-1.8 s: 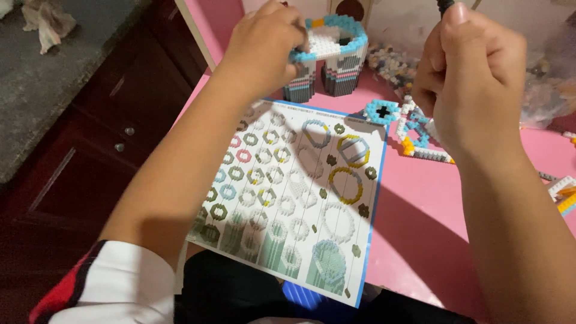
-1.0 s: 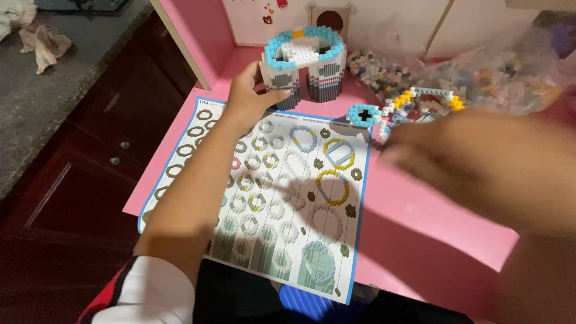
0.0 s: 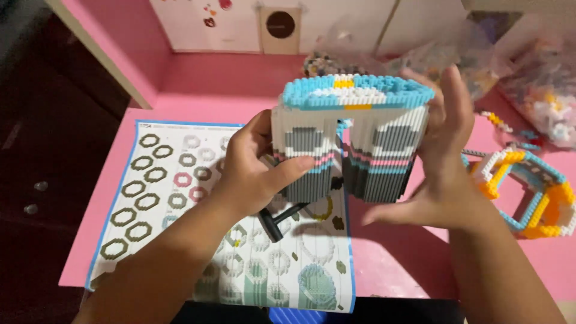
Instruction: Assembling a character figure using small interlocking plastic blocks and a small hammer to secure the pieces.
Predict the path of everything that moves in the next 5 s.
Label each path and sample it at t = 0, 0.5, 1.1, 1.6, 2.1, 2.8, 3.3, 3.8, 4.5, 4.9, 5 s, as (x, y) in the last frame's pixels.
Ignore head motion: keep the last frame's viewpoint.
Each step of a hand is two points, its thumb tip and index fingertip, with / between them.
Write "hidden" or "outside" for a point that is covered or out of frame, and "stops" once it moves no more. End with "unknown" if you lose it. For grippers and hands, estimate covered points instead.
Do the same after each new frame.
block figure legs with blue waist ring: (349, 137) (353, 149) (348, 148) (359, 164) (357, 164) (356, 167) (357, 166) (370, 174) stops
left hand: (309, 161)/(300, 123) (311, 167)/(303, 131) (308, 165)/(299, 132) (322, 178)/(314, 143) (314, 177)/(310, 139) (315, 177)/(311, 140) (319, 177)/(314, 143) (341, 197)/(330, 162) (350, 210)/(335, 163) (349, 210)/(336, 162) (347, 202)/(335, 164)
right hand: (366, 223)/(444, 81) (366, 206)/(455, 123) (381, 216)/(439, 110) (387, 151)/(416, 128) (390, 153)/(418, 134) (391, 158)/(417, 145) (390, 160)/(414, 143) (377, 167)/(394, 150) (388, 165)/(385, 164) (393, 170)/(385, 164) (374, 177)/(396, 148)

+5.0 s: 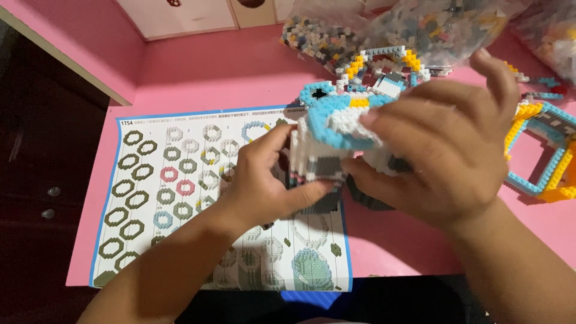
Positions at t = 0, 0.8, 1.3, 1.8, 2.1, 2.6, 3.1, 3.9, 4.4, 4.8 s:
block figure legs with blue waist ring: (347, 151) (337, 139) (333, 136) (332, 138) (327, 135) (207, 69) (232, 101) (221, 103) stops
small black hammer: (278, 205) (278, 205) (278, 205) (278, 205) (278, 205) (278, 205) (288, 201) (317, 59) (299, 106) (304, 93)
left hand: (330, 183)/(316, 142) (301, 152)/(298, 123) (298, 149)/(297, 120) (294, 146)/(296, 115) (289, 139)/(291, 109) (177, 105)/(167, 79) (198, 112)/(198, 78) (159, 88)/(164, 59) (183, 91)/(164, 59) (223, 113)/(165, 62)
right hand: (351, 154)/(373, 118) (366, 118)/(386, 96) (374, 113)/(391, 94) (374, 126)/(387, 90) (371, 143)/(379, 71) (336, 170)/(316, 147) (353, 168)/(338, 166) (393, 108)/(387, 109) (391, 107)/(386, 110) (392, 100)/(387, 111)

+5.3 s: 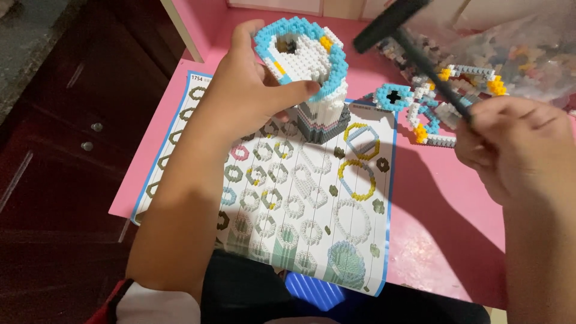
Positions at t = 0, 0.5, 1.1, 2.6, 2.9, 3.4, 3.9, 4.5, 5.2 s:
block figure legs with blue waist ring: (306, 76) (306, 77) (284, 53) (314, 89) (321, 93) (327, 94) (319, 110) stops
small black hammer: (423, 65) (399, 89) (354, 179) (393, 200) stops
yellow, blue and white block torso section: (566, 190) (566, 190) (566, 190) (566, 190) (566, 190) outside outside (338, 37) (330, 47)
left hand: (315, 88)/(266, 26) (313, 86)/(268, 26) (218, 15)/(232, 4) (282, 106)/(297, 45) (297, 112)/(309, 40) (288, 98)/(300, 17) (244, 54)/(287, 8) (268, 62)/outside (273, 71)/(278, 2)
right hand: (464, 124)/(462, 132) (473, 119)/(482, 142) (414, 171)/(413, 194) outside outside outside outside (364, 89)/(364, 20) (363, 93)/(360, 21)

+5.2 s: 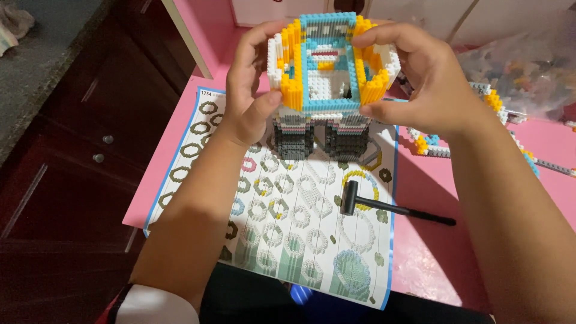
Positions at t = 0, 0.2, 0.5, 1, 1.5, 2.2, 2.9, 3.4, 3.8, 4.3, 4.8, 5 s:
block figure legs with blue waist ring: (322, 126) (322, 126) (322, 126) (322, 126) (322, 126) (322, 126) (322, 126) (322, 126) (322, 135) (323, 119) (325, 107) (324, 101)
yellow, blue and white block torso section: (331, 63) (333, 65) (333, 64) (335, 13) (250, 44) (326, 50) (331, 63) (334, 80) (333, 77) (332, 53) (331, 33) (328, 27)
left hand: (279, 90)/(282, 26) (280, 93)/(282, 30) (280, 92)/(284, 27) (306, 123)/(228, 11) (158, 68)/(243, 16) (214, 34)/(257, 5) (270, 63)/(281, 31) (273, 72)/(281, 55) (303, 127)/(283, 47) (315, 112)/(292, 45) (313, 100)/(264, 23) (313, 100)/(268, 20)
right hand: (363, 108)/(359, 43) (364, 110)/(360, 45) (363, 109)/(360, 44) (343, 84)/(397, 1) (357, 100)/outside (422, 58)/(397, 21) (376, 86)/(381, 57) (382, 87)/(384, 40) (375, 105)/(378, 38) (357, 103)/(382, 20) (360, 89)/(383, 8) (358, 90)/outside

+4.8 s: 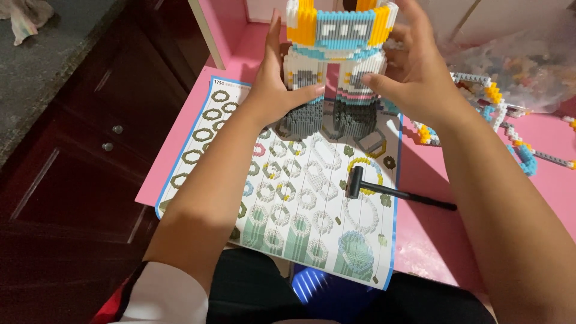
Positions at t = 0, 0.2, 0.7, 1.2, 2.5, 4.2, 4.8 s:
yellow, blue and white block torso section: (340, 22) (338, 15) (338, 26) (342, 31) (344, 34) (331, 39) (338, 34)
left hand: (321, 87)/(277, 12) (320, 87)/(282, 8) (321, 88)/(288, 13) (342, 63)/(334, 16) (338, 56)/(339, 22) (305, 63)/(284, 46) (290, 48)/(290, 31)
right hand: (366, 75)/outside (364, 76)/outside (358, 64)/(362, 10) (354, 63)/(361, 13) (346, 55)/(355, 16) (378, 39)/(378, 29) (375, 35)/(371, 32)

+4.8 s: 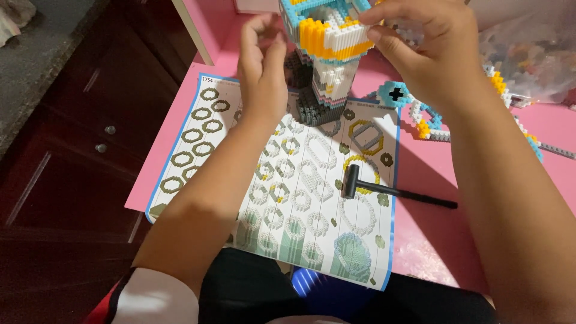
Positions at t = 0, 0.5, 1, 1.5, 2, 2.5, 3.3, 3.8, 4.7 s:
block figure legs with blue waist ring: (324, 86) (328, 89) (331, 90) (307, 86) (299, 72) (297, 71) (309, 84) stops
yellow, blue and white block torso section: (329, 25) (335, 30) (338, 28) (315, 29) (300, 22) (296, 8) (309, 12) stops
left hand: (279, 42)/(278, 23) (320, 68)/(336, 26) (342, 89)/(331, 21) (314, 102)/(275, 6) (284, 74)/(271, 23) (301, 56)/outside (305, 54)/outside (299, 49)/(297, 20) (303, 53)/(295, 8)
right hand: (370, 25)/(365, 22) (374, 23)/(365, 23) (383, 22)/(369, 15) (392, 33)/(353, 15) (381, 37)/(393, 18) (320, 54)/outside (331, 58)/outside (306, 47)/(317, 8) (309, 49)/(317, 11)

